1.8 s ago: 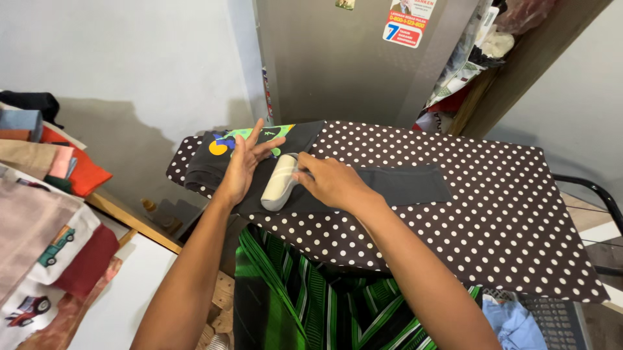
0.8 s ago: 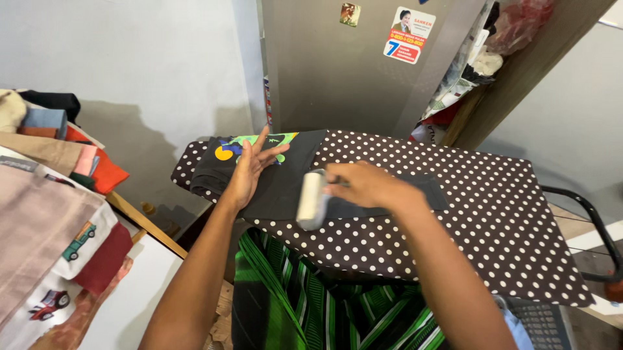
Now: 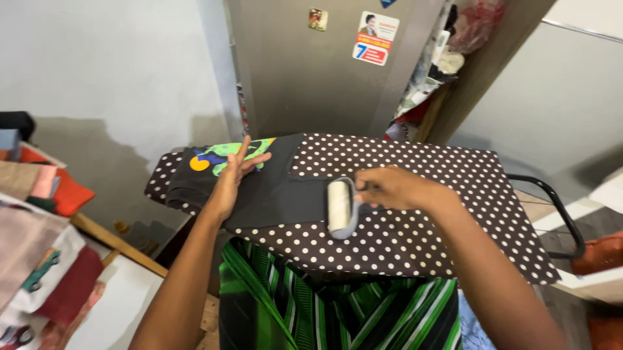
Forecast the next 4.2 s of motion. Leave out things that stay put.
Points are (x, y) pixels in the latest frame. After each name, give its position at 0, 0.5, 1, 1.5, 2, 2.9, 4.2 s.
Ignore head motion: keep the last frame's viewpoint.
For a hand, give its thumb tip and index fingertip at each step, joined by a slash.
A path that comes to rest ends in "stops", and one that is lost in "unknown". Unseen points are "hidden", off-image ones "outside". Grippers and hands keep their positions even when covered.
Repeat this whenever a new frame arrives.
gray-handled lint roller: (344, 205) (271, 209) (429, 206) (303, 215) (428, 186) (421, 195) (408, 157)
left hand: (227, 152)/(246, 136) (243, 160)/(254, 141) (281, 181)/(280, 151) (279, 178)/(281, 154) (283, 190)/(283, 164) (356, 224)/(362, 196) (393, 272)/(400, 231)
right hand: (357, 197)/(362, 195) (286, 204)/(290, 196) (445, 198)/(445, 196) (315, 207)/(319, 199) (450, 175)/(448, 178) (450, 179)/(444, 183) (412, 177)/(431, 156)

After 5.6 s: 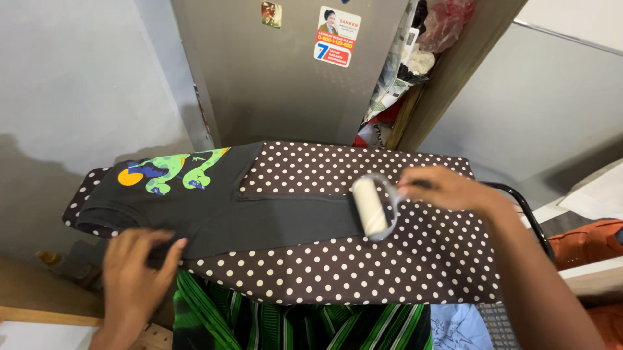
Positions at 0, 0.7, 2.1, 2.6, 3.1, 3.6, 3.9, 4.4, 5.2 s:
gray-handled lint roller: (376, 205) (281, 227) (313, 216) (437, 196) (454, 203) stops
dark gray dinosaur shirt: (204, 204) (205, 201) (204, 199) (215, 169) (284, 256) (257, 234) (234, 231) (226, 215) (207, 218)
left hand: (181, 246)/(164, 236) (155, 236)/(160, 252) (166, 205)/(177, 193) (125, 100)/(146, 81) (301, 148)/(329, 131) (210, 151)/(218, 133) (147, 148)/(157, 132) (167, 145)/(157, 133) (271, 184)/(257, 152)
right hand: (403, 192)/(403, 195) (302, 212)/(307, 209) (340, 207)/(341, 205) (465, 198)/(463, 203) (354, 251)/(344, 174) (372, 261)/(353, 252) (428, 223)/(412, 223) (369, 170)/(375, 161) (359, 203)/(383, 186)

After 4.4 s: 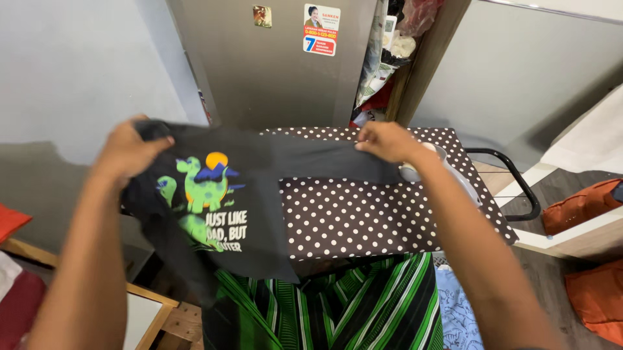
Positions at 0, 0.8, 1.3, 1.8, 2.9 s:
gray-handled lint roller: (430, 159) (430, 159) (422, 161) (406, 158) (359, 154)
dark gray dinosaur shirt: (232, 199) (216, 205) stops
left hand: (174, 140)/(165, 131) (271, 170)/(255, 144) (275, 180)/(262, 149) (279, 183)/(264, 149) (277, 187)/(258, 149)
right hand: (358, 148)/(363, 140) (353, 181)/(374, 164) (434, 169)/(450, 158) (439, 159)/(435, 164) (386, 157)/(390, 161)

